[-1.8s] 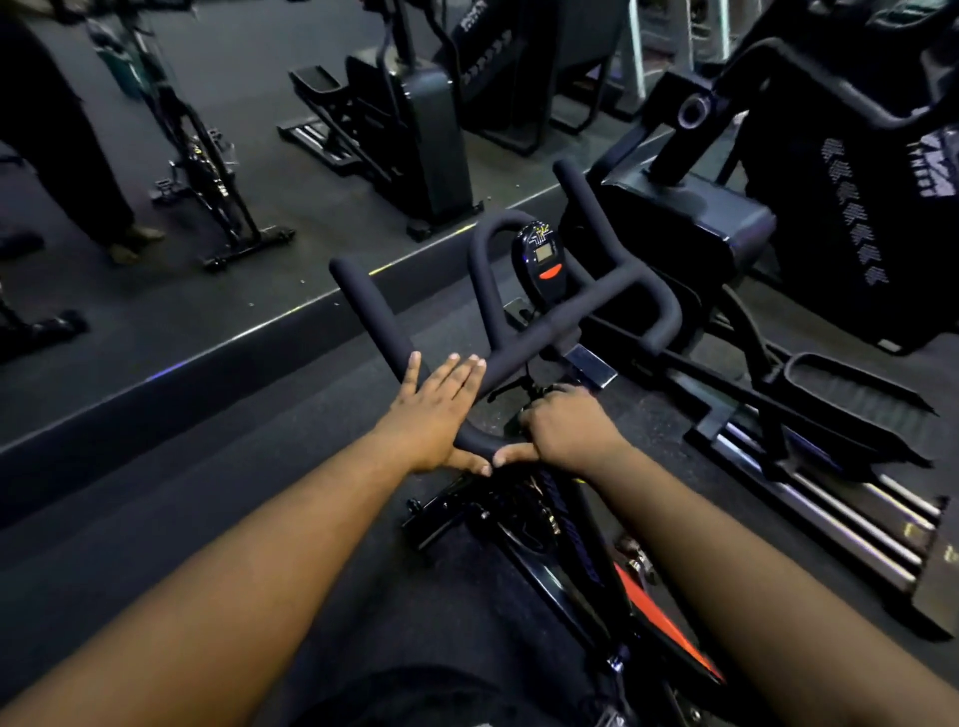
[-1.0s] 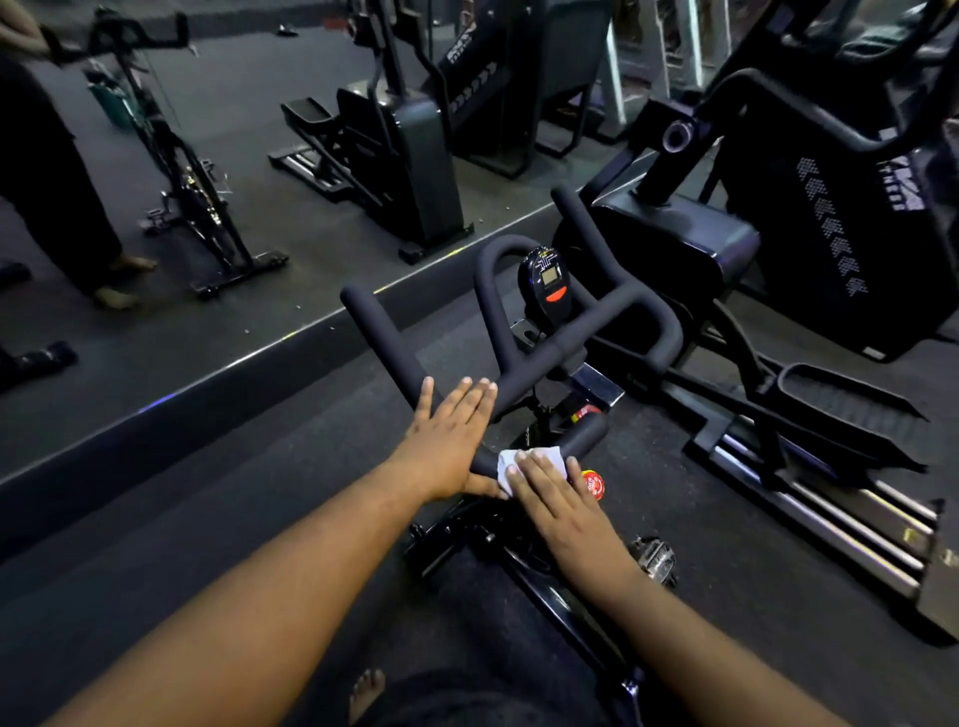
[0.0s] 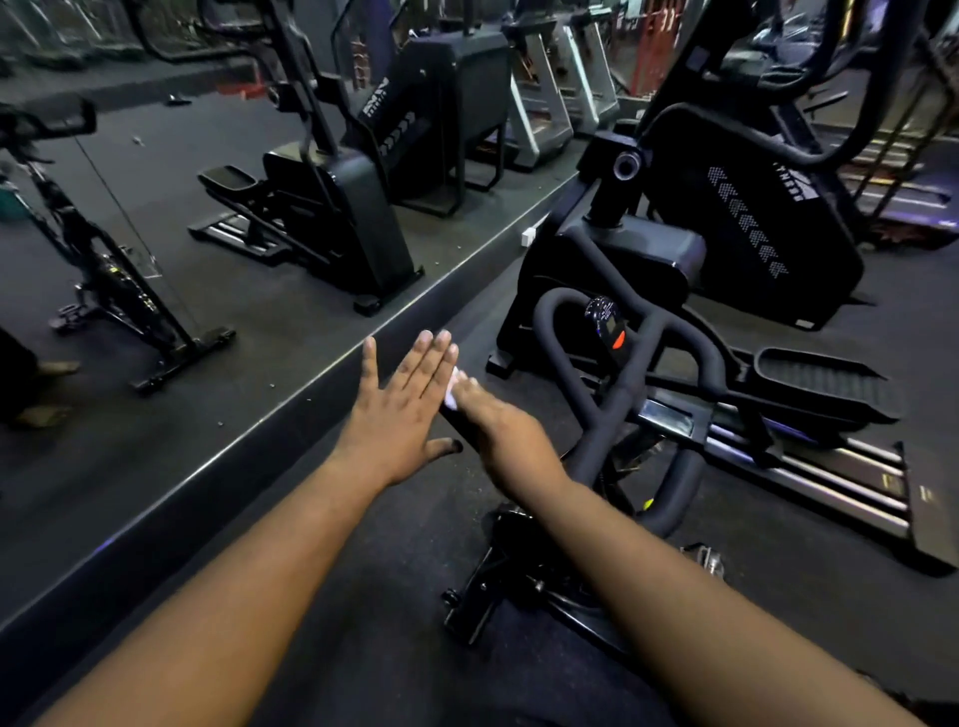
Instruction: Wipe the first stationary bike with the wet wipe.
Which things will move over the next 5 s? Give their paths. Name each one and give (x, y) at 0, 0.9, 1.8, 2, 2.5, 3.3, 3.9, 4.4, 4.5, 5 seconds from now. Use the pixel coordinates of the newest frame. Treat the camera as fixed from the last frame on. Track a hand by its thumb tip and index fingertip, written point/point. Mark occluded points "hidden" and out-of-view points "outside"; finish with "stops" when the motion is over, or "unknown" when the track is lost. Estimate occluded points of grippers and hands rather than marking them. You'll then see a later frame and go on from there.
white wet wipe: (454, 388) (586, 407) (657, 494) (634, 506) (638, 511) (640, 510) (543, 441) (548, 485) (572, 501) (692, 432)
left hand: (463, 440)/(443, 343) (518, 469)/(506, 377) (580, 534)/(570, 440) (586, 532)/(570, 436) (597, 527)/(568, 437) (619, 533)/(556, 439) (490, 485)/(457, 399) (553, 542)/(510, 441) (578, 551)/(534, 450) (682, 494)/(637, 407)
right hand: (470, 427)/(454, 375) (619, 439)/(590, 402) (635, 551)/(640, 508) (608, 572)/(619, 517) (620, 609)/(623, 514) (653, 566)/(635, 514) (588, 469)/(541, 428) (598, 537)/(556, 502) (624, 557)/(576, 523) (739, 440)/(703, 422)

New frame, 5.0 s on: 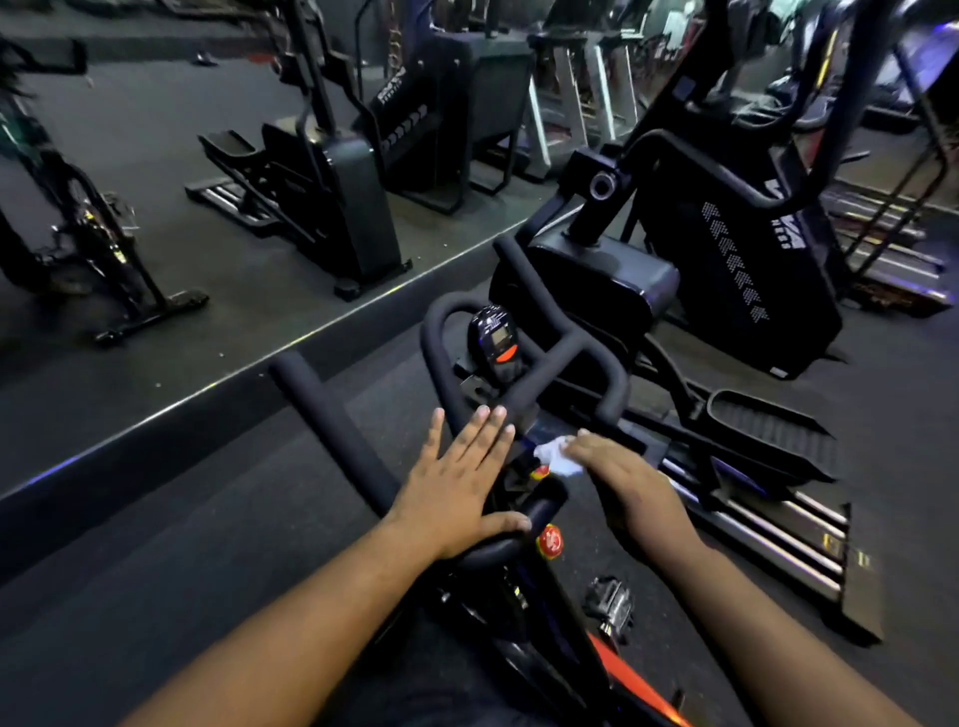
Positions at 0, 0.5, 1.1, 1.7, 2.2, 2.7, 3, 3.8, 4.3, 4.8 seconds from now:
white wet wipe: (556, 454) (594, 408) (603, 393) (618, 367) (600, 341) (597, 304) (521, 245) (538, 260) (569, 318) (588, 297)
left hand: (530, 516)/(507, 420) (574, 451)/(538, 393) (573, 448)/(542, 397) (577, 444)/(551, 380) (571, 397)/(573, 338) (571, 380)/(564, 329) (571, 386)/(560, 332) (579, 385)/(565, 332) (570, 391)/(551, 342) (576, 387)/(559, 336)
right hand: (600, 469)/(568, 445) (596, 432)/(583, 408) (601, 427)/(598, 397) (603, 398)/(616, 370) (602, 359)/(596, 332) (606, 315)/(586, 309) (539, 272)/(518, 237) (562, 266)/(540, 240) (588, 341)/(562, 326) (602, 323)/(581, 298)

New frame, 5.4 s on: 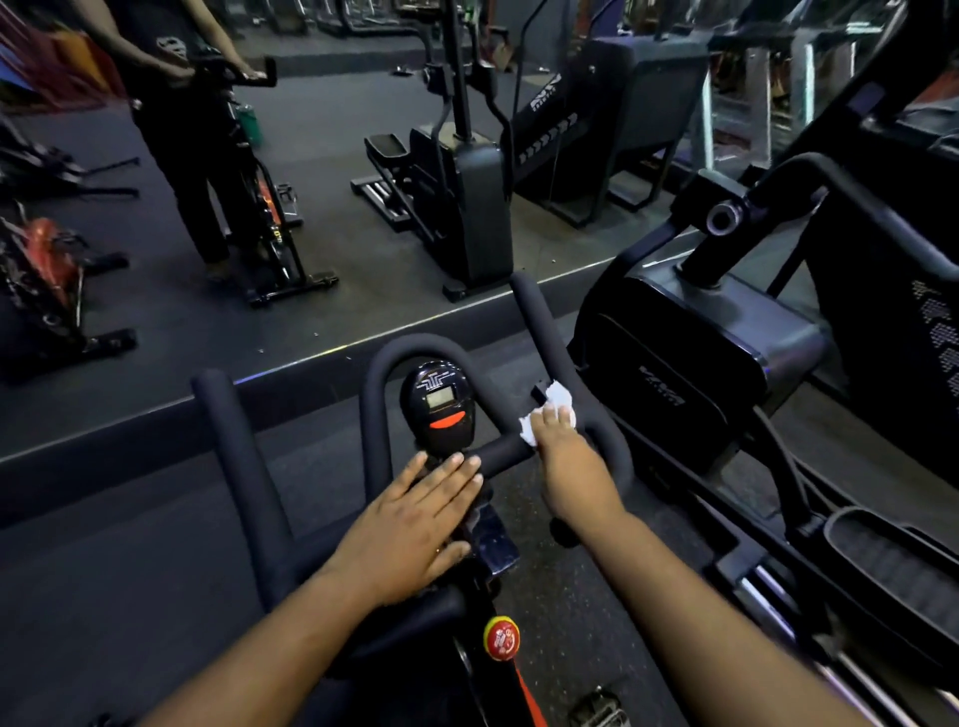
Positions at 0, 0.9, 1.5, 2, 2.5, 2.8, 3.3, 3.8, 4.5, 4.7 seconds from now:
white wet wipe: (547, 411) (434, 381) (443, 382) (398, 388) (415, 427) (440, 433) (443, 426) (417, 377) (317, 392) (350, 423)
left hand: (463, 544)/(469, 477) (389, 552)/(362, 458) (389, 550)/(360, 457) (392, 549)/(360, 455) (392, 551)/(361, 455) (393, 553)/(362, 456) (392, 552)/(362, 456) (392, 549)/(361, 455) (370, 548)/(322, 461) (369, 557)/(314, 462)
right hand: (549, 445)/(534, 403) (393, 462)/(447, 371) (418, 432)/(463, 368) (375, 466)/(403, 373) (380, 504)/(416, 419) (391, 514)/(444, 421) (387, 523)/(439, 422) (391, 428)/(408, 368) (327, 392)/(328, 362) (373, 481)/(356, 436)

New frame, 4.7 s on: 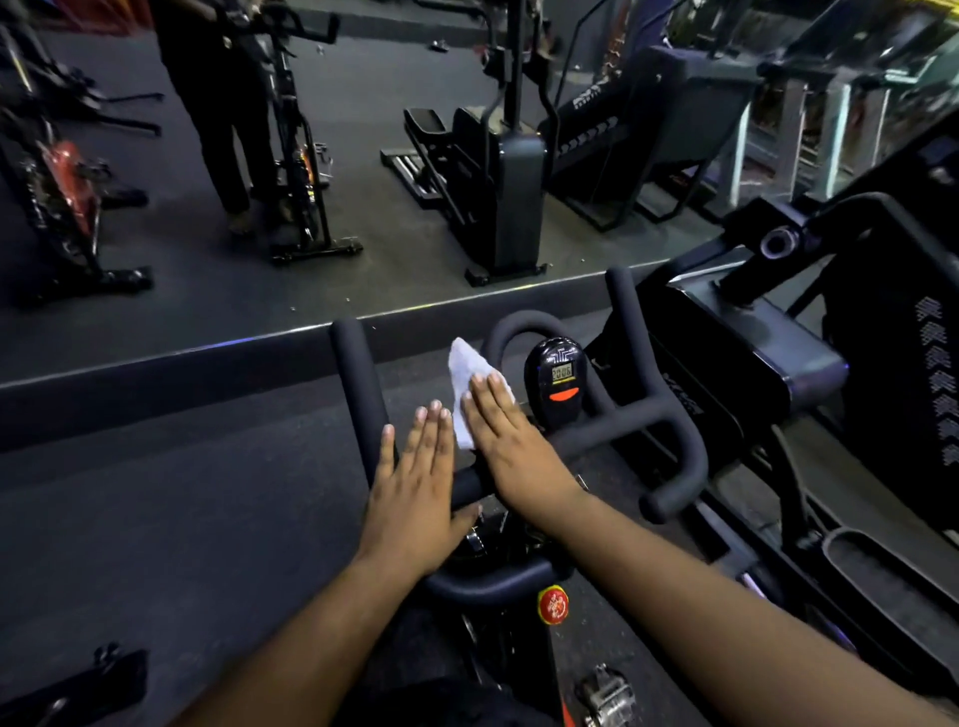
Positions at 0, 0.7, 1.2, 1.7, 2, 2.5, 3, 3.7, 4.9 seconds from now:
white wet wipe: (470, 385) (612, 412) (564, 433) (616, 412) (511, 465) (485, 324) (502, 419) (512, 406) (610, 374)
left hand: (476, 511)/(438, 417) (488, 501)/(457, 419) (484, 505)/(455, 424) (486, 509)/(469, 425) (481, 510)/(464, 427) (477, 503)/(447, 421) (485, 494)/(452, 413) (491, 503)/(472, 417) (512, 497)/(475, 410)
right hand: (491, 441)/(472, 399) (639, 449)/(620, 420) (557, 482)/(539, 435) (593, 457)/(585, 422) (497, 514)/(478, 479) (474, 372)/(481, 352) (514, 463)/(484, 415) (532, 427)/(506, 389) (625, 402)/(592, 381)

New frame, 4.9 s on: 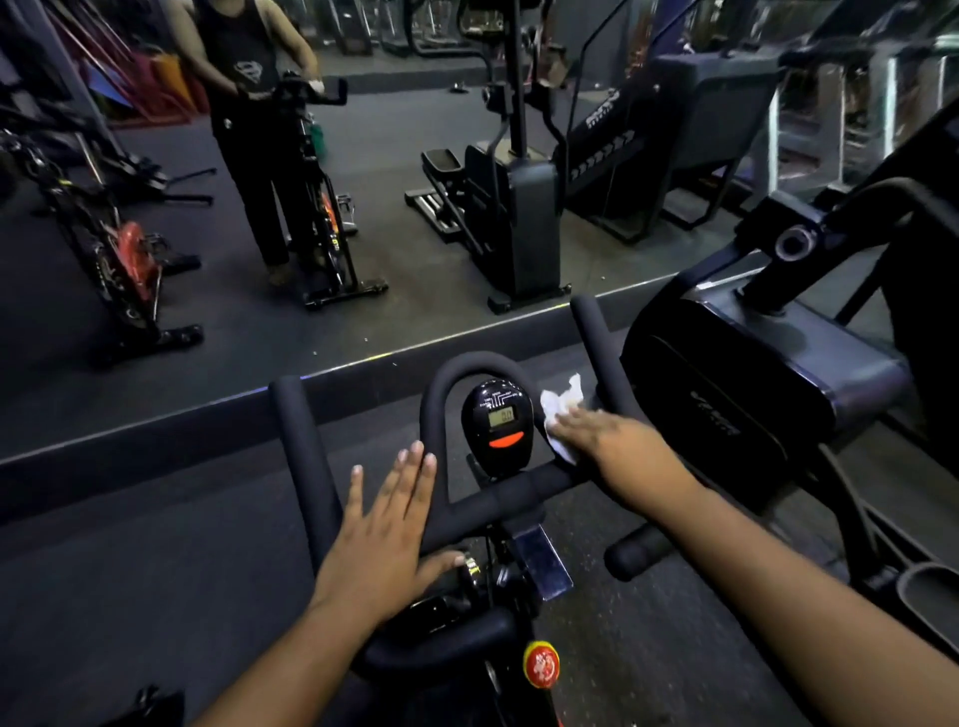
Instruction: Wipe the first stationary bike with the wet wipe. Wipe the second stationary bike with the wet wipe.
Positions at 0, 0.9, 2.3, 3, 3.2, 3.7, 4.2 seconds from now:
white wet wipe: (563, 415) (590, 446) outside outside hidden hidden hidden
left hand: (460, 555)/(422, 462) (458, 574)/(419, 477) outside unknown
right hand: (580, 446)/(545, 423) (588, 475)/(574, 460) outside outside unknown

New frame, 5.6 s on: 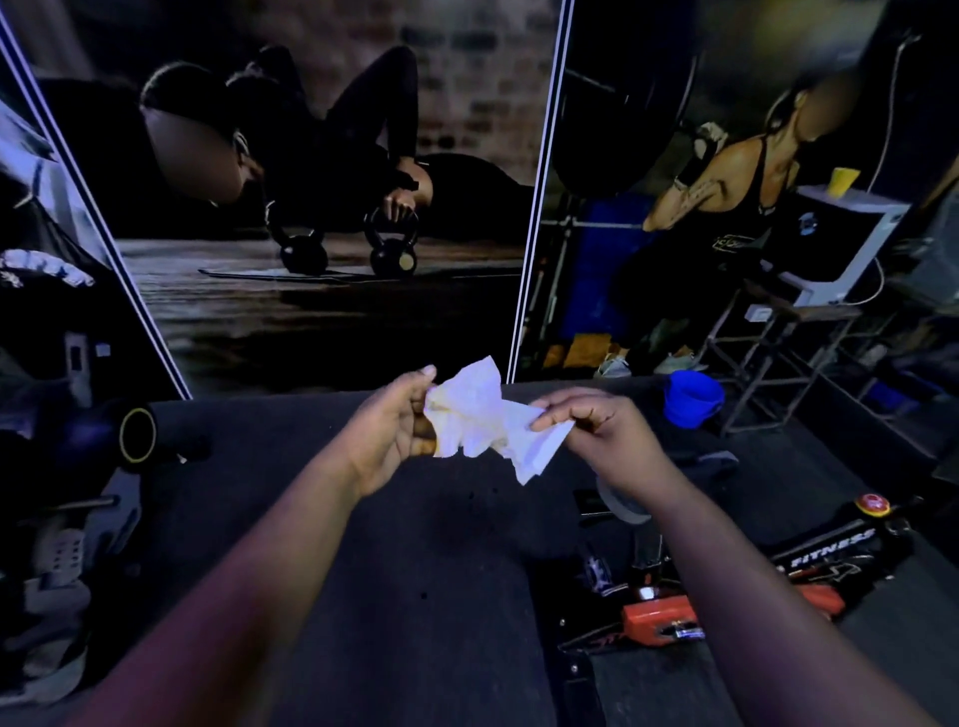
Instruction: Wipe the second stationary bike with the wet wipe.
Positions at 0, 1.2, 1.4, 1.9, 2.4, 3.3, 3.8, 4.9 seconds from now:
white wet wipe: (491, 420) (511, 333) (526, 325) (583, 293) (628, 402) (663, 453) (650, 447) (625, 441)
left hand: (439, 371)/(449, 405) (498, 305)/(516, 329) (521, 316)/(527, 318) (581, 276)/(581, 276) (632, 393)/(650, 384) (672, 435)/(722, 470) (672, 435)/(716, 460) (677, 444)/(693, 489)
right hand: (556, 431)/(537, 425) (518, 319)/(513, 324) (533, 317)/(532, 313) (603, 299)/(595, 287) (628, 404)/(636, 406) (626, 401)/(658, 472) (641, 402)/(663, 478) (641, 420)/(626, 460)

